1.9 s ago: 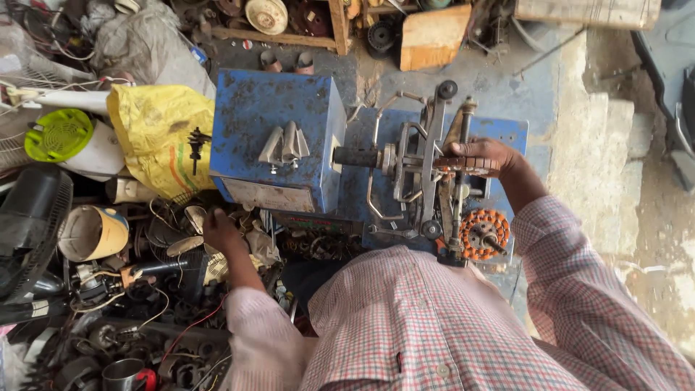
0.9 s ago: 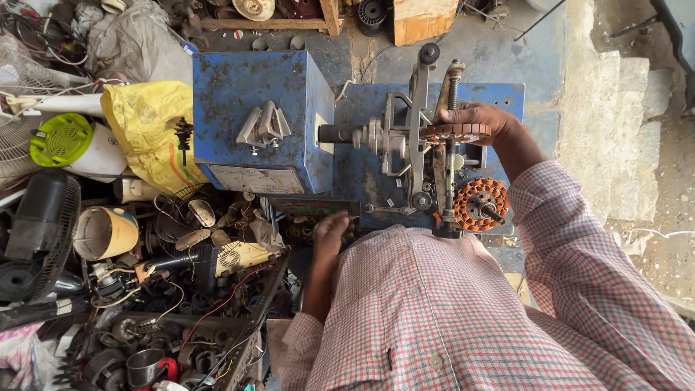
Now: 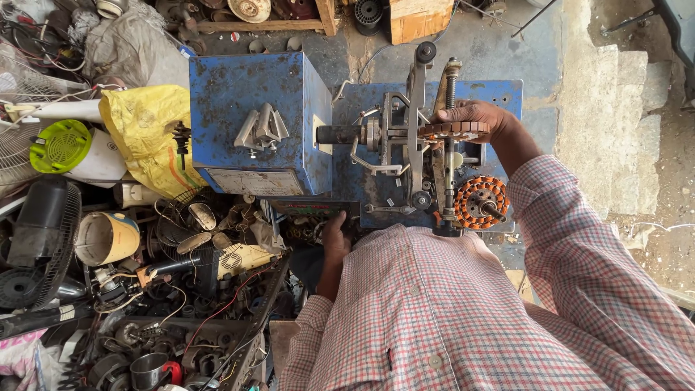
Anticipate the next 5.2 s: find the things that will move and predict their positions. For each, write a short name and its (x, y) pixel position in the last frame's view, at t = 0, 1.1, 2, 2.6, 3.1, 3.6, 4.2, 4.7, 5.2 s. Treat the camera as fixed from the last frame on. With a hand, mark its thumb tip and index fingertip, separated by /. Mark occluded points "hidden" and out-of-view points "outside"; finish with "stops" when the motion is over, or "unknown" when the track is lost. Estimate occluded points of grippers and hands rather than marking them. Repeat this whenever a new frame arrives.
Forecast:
left hand: (342, 211)/(344, 211) (167, 162)/(169, 154) (195, 139)/(205, 130) stops

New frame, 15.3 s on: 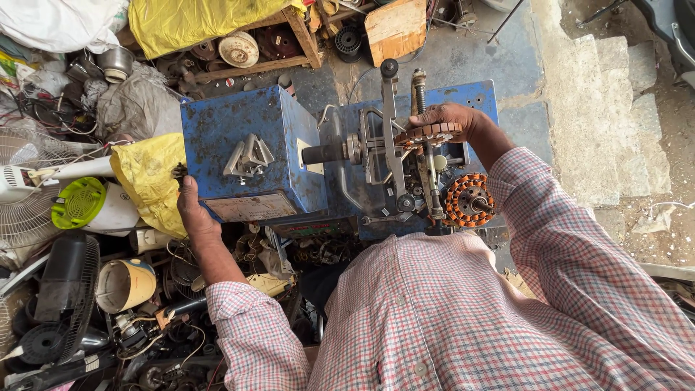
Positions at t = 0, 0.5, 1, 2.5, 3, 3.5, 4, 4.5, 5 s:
copper-wound fan stator: (429, 135) (429, 134) (425, 140) (432, 130) (446, 121) (445, 148) (457, 130) stops
left hand: (187, 179)/(198, 169) (188, 179)/(197, 169) (186, 179)/(181, 174) (406, 137)/(408, 136) (422, 134)/(413, 129) (433, 121)/(420, 124) (441, 159)/(441, 157) (435, 126)/(428, 125) (444, 113)/(430, 110)
right hand: (413, 118)/(407, 137) (411, 118)/(404, 137) (426, 160)/(466, 135) (420, 143)/(418, 130) (434, 143)/(428, 121) (437, 160)/(432, 142) (454, 146)/(452, 125) (449, 140)/(458, 121) (451, 143)/(458, 120)

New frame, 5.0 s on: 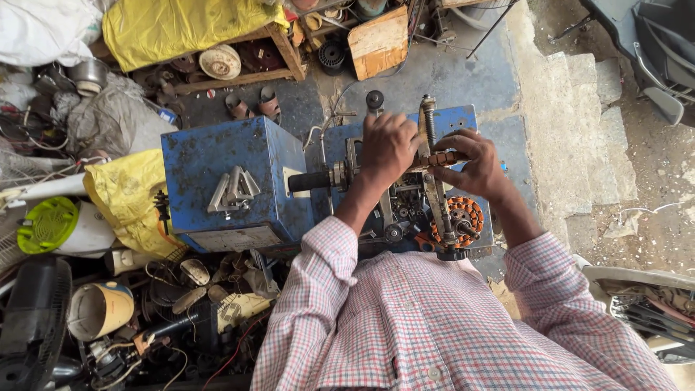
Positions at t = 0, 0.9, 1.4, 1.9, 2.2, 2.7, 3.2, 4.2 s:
copper-wound fan stator: (439, 160) (436, 159) (443, 162) (441, 160) (434, 160) (422, 162) (420, 167) (419, 157)
left hand: (424, 140)/(411, 137) (427, 136)/(416, 132) (430, 137)/(419, 130) (369, 177)/(373, 165) (373, 177)/(377, 165) (379, 174)/(381, 164) (379, 171)/(381, 164) (166, 213)/(171, 202)
right hand: (432, 171)/(438, 148) (431, 172)/(430, 147) (478, 154)/(458, 153) (475, 155)/(457, 148) (469, 155)/(450, 149) (452, 158)/(429, 155) (443, 160)/(415, 162) (403, 142)/(396, 159)

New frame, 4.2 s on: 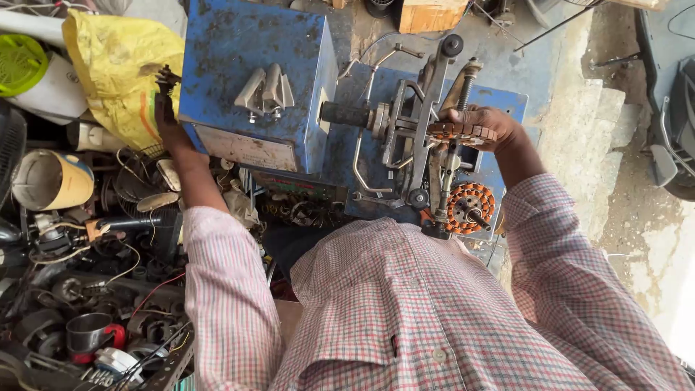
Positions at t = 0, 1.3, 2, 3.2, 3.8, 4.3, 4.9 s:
left hand: (162, 107)/(169, 97) (402, 155)/(402, 152) (398, 148)/(391, 139) (349, 202)/(348, 192) (323, 195)/(330, 196) (172, 139)/(174, 133) (199, 69)/(189, 76)

